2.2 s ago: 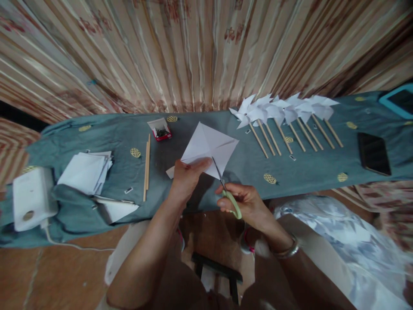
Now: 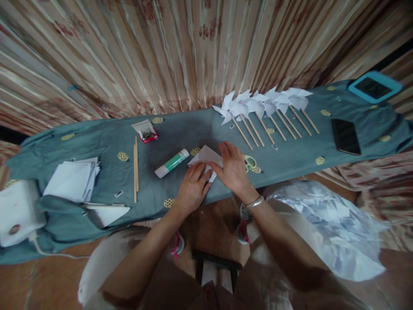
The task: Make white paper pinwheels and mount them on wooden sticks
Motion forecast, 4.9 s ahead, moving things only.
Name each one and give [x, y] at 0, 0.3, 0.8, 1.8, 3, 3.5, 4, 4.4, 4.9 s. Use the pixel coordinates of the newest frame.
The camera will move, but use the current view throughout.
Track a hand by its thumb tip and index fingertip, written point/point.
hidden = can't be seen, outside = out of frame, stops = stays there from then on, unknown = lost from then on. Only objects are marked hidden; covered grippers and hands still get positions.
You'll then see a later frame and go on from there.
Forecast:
green and white glue stick: [173, 162] [173, 162] [173, 162] [195, 161] [235, 150] [223, 148] [219, 151] [216, 150] [212, 152]
white glue stick cap: [161, 171] [161, 171] [161, 171] [184, 175] hidden [175, 161] stops
left hand: [211, 183]/[212, 172] [209, 184]/[211, 172] [202, 188]/[201, 174] [193, 173]/[192, 173] [192, 165]/[199, 155] [210, 182]/[214, 170] [210, 182]/[214, 170] [210, 182]/[214, 171] [211, 182]/[214, 174]
right hand: [211, 159]/[219, 145] [211, 160]/[217, 146] [229, 157]/[230, 144] [202, 174]/[201, 165] [226, 148]/[224, 154] [212, 155]/[216, 155] [208, 160]/[216, 162] [205, 160]/[214, 161] [203, 162]/[210, 161]

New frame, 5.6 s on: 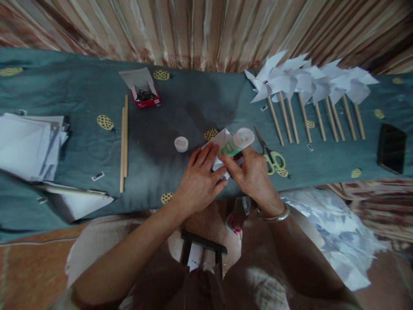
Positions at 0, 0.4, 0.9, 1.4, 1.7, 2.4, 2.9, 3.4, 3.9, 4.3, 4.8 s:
green and white glue stick: [235, 145] [239, 146] [245, 147] [246, 142] [244, 141] [236, 142] [241, 143] [261, 137] [272, 139] [267, 146] [261, 152]
white glue stick cap: [181, 144] [181, 144] [181, 144] [181, 144] [181, 144] [181, 144] [181, 144] [181, 144] [184, 146] [205, 150] [220, 156]
left hand: [224, 180]/[225, 169] [224, 180]/[227, 168] [224, 179]/[230, 164] [224, 180]/[229, 165] [224, 180]/[229, 167] [224, 180]/[228, 168] [224, 180]/[229, 166] [224, 179]/[230, 167] [190, 150]/[192, 136] [212, 158]/[203, 142] [226, 165]/[216, 148]
right hand: [220, 155]/[226, 153] [222, 158]/[231, 159] [227, 159]/[234, 159] [227, 154]/[236, 154] [226, 152]/[235, 153] [219, 154]/[228, 154] [224, 156]/[232, 156] [239, 144]/[244, 147] [269, 133]/[260, 142] [272, 145]/[262, 145] [269, 153]/[258, 150]

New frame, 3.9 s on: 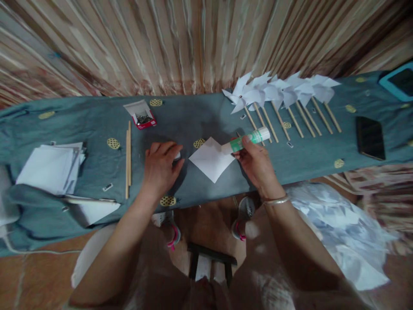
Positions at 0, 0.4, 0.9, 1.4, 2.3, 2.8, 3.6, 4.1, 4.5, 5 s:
white paper square with diagonal slits: [212, 158] [212, 158] [212, 158] [212, 158] [212, 158] [213, 157] [216, 169] stops
green and white glue stick: [247, 141] [238, 146] [233, 151] [228, 154] [178, 146] [169, 152] stops
white glue stick cap: [177, 155] [191, 156] [202, 159] [203, 160] [162, 158] [153, 163] stops
left hand: [182, 158]/[183, 147] [197, 161]/[191, 150] [208, 166]/[200, 153] [209, 168]/[201, 154] [177, 156]/[170, 149] [200, 175]/[206, 170] [211, 185]/[215, 183] [213, 186]/[216, 182] stops
right hand: [241, 137]/[238, 145] [240, 145]/[236, 147] [236, 151]/[233, 151] [231, 154]/[227, 156] [222, 157]/[220, 156] [229, 172]/[220, 168] [235, 186]/[224, 182] [223, 182]/[222, 184] stops

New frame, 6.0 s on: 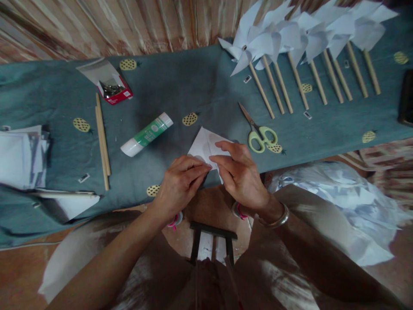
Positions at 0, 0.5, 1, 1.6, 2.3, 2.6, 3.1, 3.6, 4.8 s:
left hand: [207, 173]/[212, 171] [207, 173]/[212, 170] [194, 162]/[201, 161] [212, 172]/[213, 169] [207, 175]/[207, 174] [205, 178]/[209, 173] [204, 179]/[208, 176] stops
right hand: [220, 165]/[207, 163] [225, 162]/[210, 157] [234, 157]/[222, 146] [232, 163]/[222, 155] [226, 170]/[221, 171] [220, 165]/[219, 166] [213, 161]/[211, 164] [213, 160]/[210, 164] [214, 162]/[206, 165]

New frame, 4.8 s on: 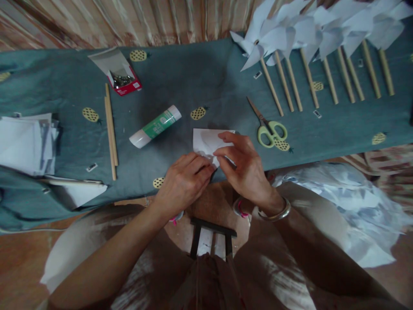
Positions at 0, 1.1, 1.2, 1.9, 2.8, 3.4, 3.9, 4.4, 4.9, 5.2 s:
left hand: [211, 172]/[214, 171] [211, 172]/[213, 172] [211, 172]/[213, 171] [211, 172]/[214, 170] [213, 173]/[216, 168] [213, 174]/[217, 170] [212, 173]/[217, 170] [200, 165]/[203, 164] [202, 154]/[204, 154] [201, 155]/[206, 154]
right hand: [221, 156]/[213, 159] [220, 158]/[218, 158] [221, 159]/[219, 159] [221, 155]/[220, 161] [220, 155]/[219, 159] [219, 156]/[218, 156] [219, 159]/[212, 157] [223, 161]/[209, 156] [233, 163]/[216, 153] [242, 149]/[230, 134]

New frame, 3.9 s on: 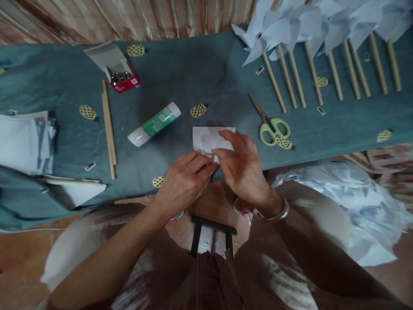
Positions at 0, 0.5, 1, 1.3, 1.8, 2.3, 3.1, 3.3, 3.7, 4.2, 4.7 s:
left hand: [213, 172]/[218, 169] [201, 164]/[204, 163] [202, 153]/[205, 153] [201, 153]/[206, 153] [198, 153]/[203, 152] [206, 150]/[209, 139] [215, 166]/[212, 168] [215, 172]/[213, 175] [214, 173]/[214, 173] [214, 173]/[218, 165] [215, 175]/[219, 170]
right hand: [220, 157]/[212, 156] [224, 160]/[210, 155] [234, 161]/[216, 151] [243, 148]/[232, 132] [234, 132]/[226, 117] [235, 143]/[226, 138] [238, 161]/[227, 151] [233, 167]/[230, 167] [228, 164]/[226, 165] [224, 156]/[220, 159] [222, 154]/[220, 159]

